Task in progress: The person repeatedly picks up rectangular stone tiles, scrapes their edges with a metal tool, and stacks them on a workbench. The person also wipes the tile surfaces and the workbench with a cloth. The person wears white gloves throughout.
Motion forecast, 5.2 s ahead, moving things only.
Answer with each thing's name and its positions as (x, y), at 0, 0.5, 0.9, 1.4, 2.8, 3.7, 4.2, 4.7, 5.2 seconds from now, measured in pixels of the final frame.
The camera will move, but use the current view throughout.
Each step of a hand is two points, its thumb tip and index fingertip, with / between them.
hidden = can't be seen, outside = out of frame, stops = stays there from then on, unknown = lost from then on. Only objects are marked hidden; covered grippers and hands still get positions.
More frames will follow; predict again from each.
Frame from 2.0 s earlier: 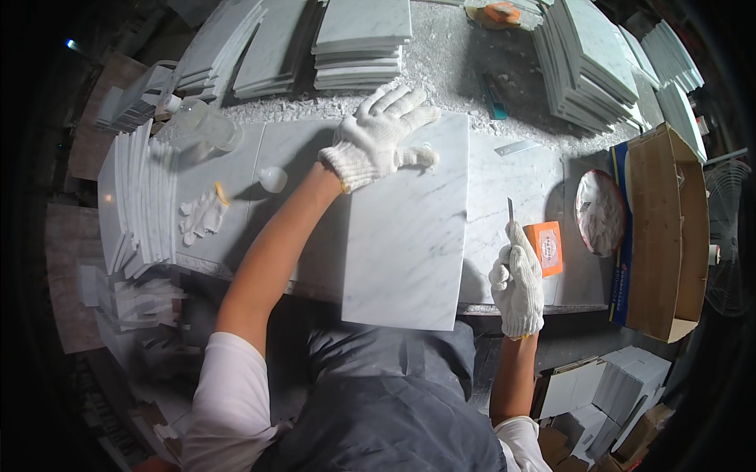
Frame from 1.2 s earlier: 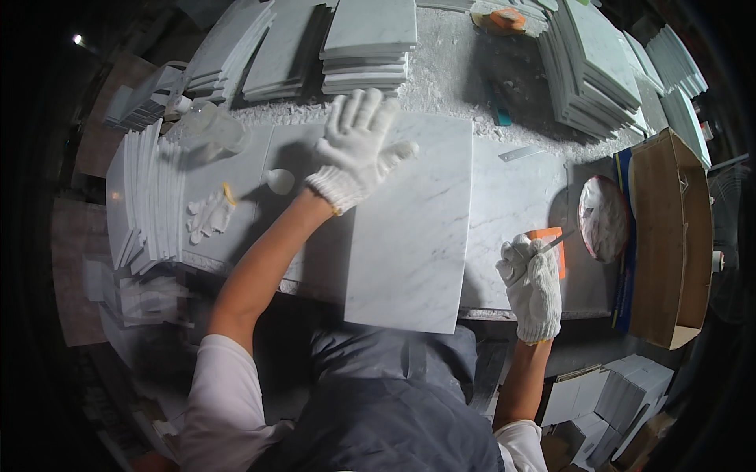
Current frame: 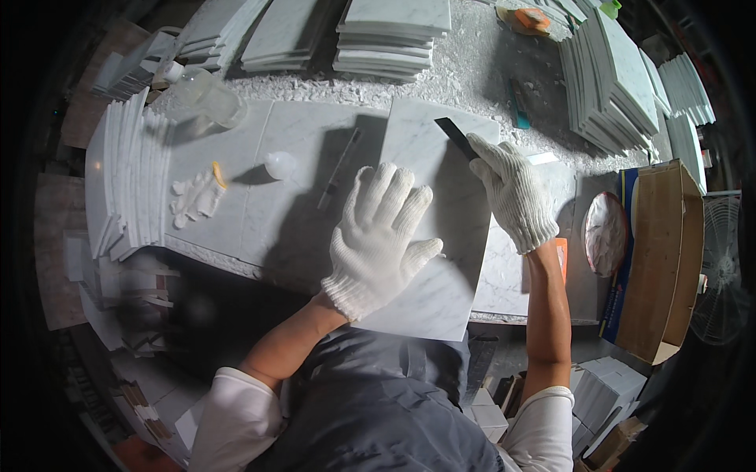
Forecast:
flat metal scraper blade: (457, 139) (449, 132) (443, 140) (445, 128) (516, 223) (526, 223) (531, 221) (528, 232) (622, 259)
left hand: (428, 245)/(422, 194) (430, 246)/(425, 192) (433, 246)/(425, 191) (429, 241)/(425, 190) (478, 110)/(473, 91) (426, 319)/(435, 287) (412, 359)/(415, 329) (401, 387)/(391, 369) (399, 376)/(391, 355)
right hand: (480, 166)/(476, 139) (478, 159)/(468, 132) (475, 164)/(463, 134) (476, 152)/(462, 124) (503, 260)/(523, 236) (518, 252)/(537, 234) (523, 245)/(535, 229) (519, 262)/(529, 245) (630, 272)/(625, 254)

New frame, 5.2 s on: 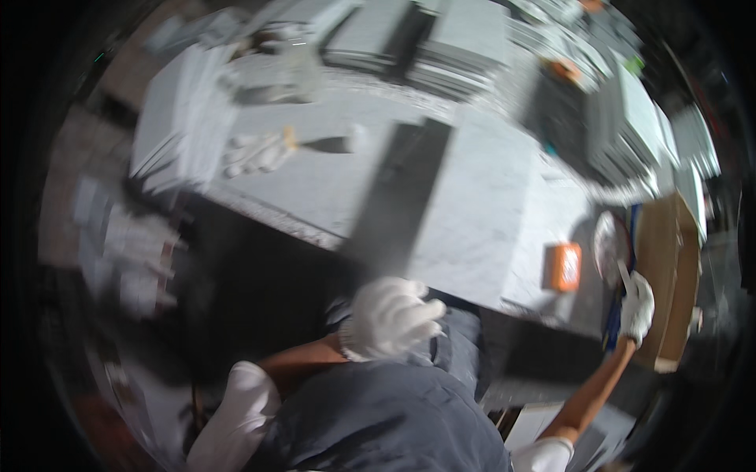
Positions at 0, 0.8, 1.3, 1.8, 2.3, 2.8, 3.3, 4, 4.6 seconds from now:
wooden bench with gray plastic-wrapped top: hidden hidden hidden hidden hidden (372, 357) (372, 357) (372, 357) (388, 364)
left hand: (441, 331)/(438, 308) (359, 285)/(355, 284) (350, 253)/(332, 278) (315, 246)/(309, 255) (199, 274)/(200, 281) (178, 275)/(176, 268) (185, 274)/(194, 264) (178, 301)/(184, 292) (159, 310)/(164, 301)
right hand: (631, 288)/(628, 272) (444, 241)/(434, 201) (425, 249)/(422, 203) (443, 243)/(433, 213) (317, 169)/(316, 138) (440, 213)/(452, 190) (454, 212)/(469, 200) (321, 370)/(328, 379) (336, 370)/(338, 362)

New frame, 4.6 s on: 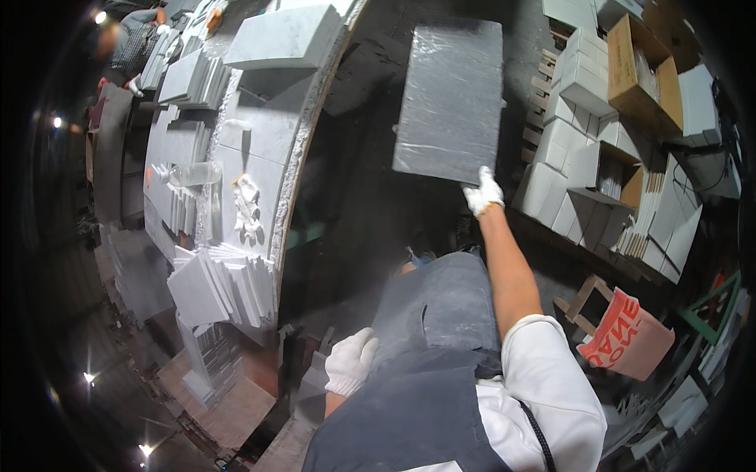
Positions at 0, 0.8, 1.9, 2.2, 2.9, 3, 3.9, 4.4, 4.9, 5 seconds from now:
wooden bench with gray plastic-wrapped top: (450, 101) (480, 144) stops
left hand: (376, 342)/(372, 336) (372, 334)/(366, 328) (378, 297)/(372, 292) (330, 282)/(329, 274) (263, 235)/(277, 227) (258, 213)/(271, 207) (278, 28)/(277, 37) (275, 27)/(284, 37) (288, 30)/(281, 32) (287, 30)/(279, 31)
right hand: (482, 168)/(479, 170) (519, 226)/(506, 225) (517, 200)/(528, 184) (479, 224)/(502, 203) (426, 81)/(426, 78) (396, 36)/(396, 32) (285, 35)/(282, 32) (282, 38)/(290, 34) (284, 36)/(279, 31) (284, 34)/(275, 29)

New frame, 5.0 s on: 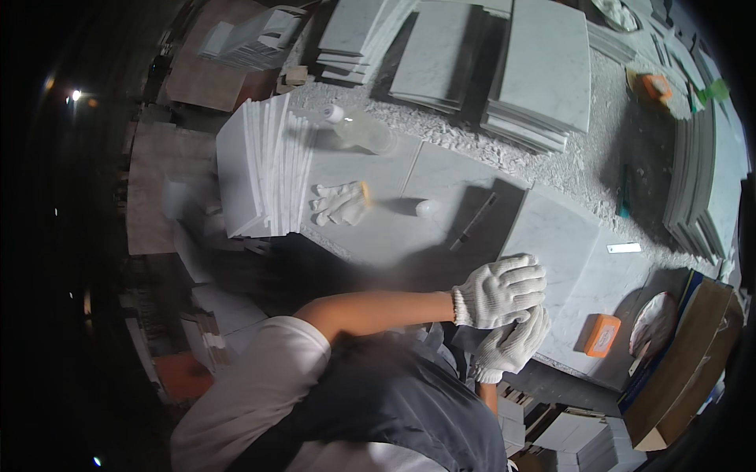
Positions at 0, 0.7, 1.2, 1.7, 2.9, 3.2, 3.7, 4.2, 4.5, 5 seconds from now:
wooden bench with gray plastic-wrapped top: (415, 372) (415, 372) (415, 372) (415, 372) (415, 372) (415, 372) (415, 372) (432, 363) (436, 359) (447, 351)
left hand: (527, 313)/(541, 292) (321, 296)/(327, 295) (262, 199)/(272, 181) (265, 193)/(275, 174) (303, 116)/(315, 108) (310, 126)/(318, 114) (295, 143)/(302, 127) (289, 144)/(293, 130) (284, 139)/(290, 127) (270, 153)/(283, 137)
right hand: (516, 317)/(536, 301) (490, 316)/(521, 313) (376, 359)/(389, 370) (370, 343)/(387, 360) (287, 312)/(290, 309) (295, 305)/(298, 299) (309, 325)/(314, 321) (376, 364)/(383, 365) (372, 359)/(379, 362) (371, 362)/(370, 352)

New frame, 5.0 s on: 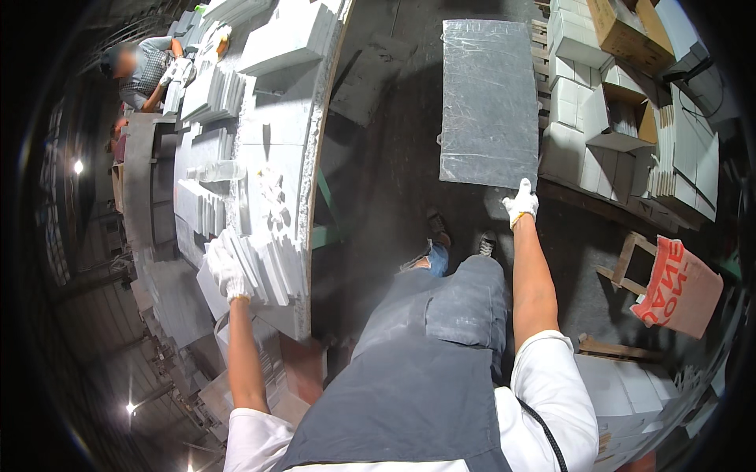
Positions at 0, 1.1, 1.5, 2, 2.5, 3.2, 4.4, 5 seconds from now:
small gray oval piece: hidden hidden hidden hidden hidden (323, 121) (373, 124) (392, 114)
left hand: (216, 243)/(217, 239) (404, 218)/(402, 219) (369, 134)/(364, 132) (344, 130)/(338, 126) (342, 124)/(336, 120) (332, 126)/(328, 124) (368, 123)/(368, 122) (394, 122)/(394, 120)
right hand: (523, 176)/(524, 191) (536, 178)/(546, 164) (538, 170)/(549, 159) (491, 157)/(498, 148) (457, 152)/(464, 146) (445, 142)/(452, 136) (461, 157)/(469, 151) (464, 150)/(472, 143)

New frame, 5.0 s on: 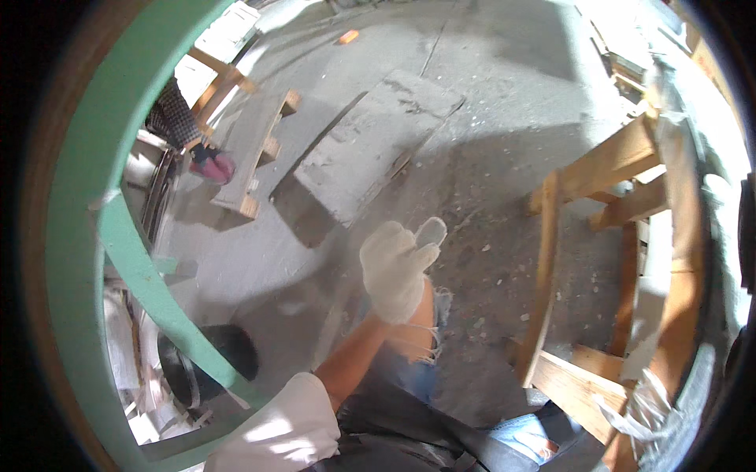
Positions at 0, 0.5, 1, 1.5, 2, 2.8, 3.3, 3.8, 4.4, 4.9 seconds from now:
left hand: (431, 254)/(434, 251) (490, 259)/(482, 258) (448, 298)/(444, 290) (441, 427)/(435, 419) unknown
right hand: (603, 372)/(617, 348) (675, 175)/(661, 156) (668, 164)/(650, 142) (655, 417)/(693, 369) unknown

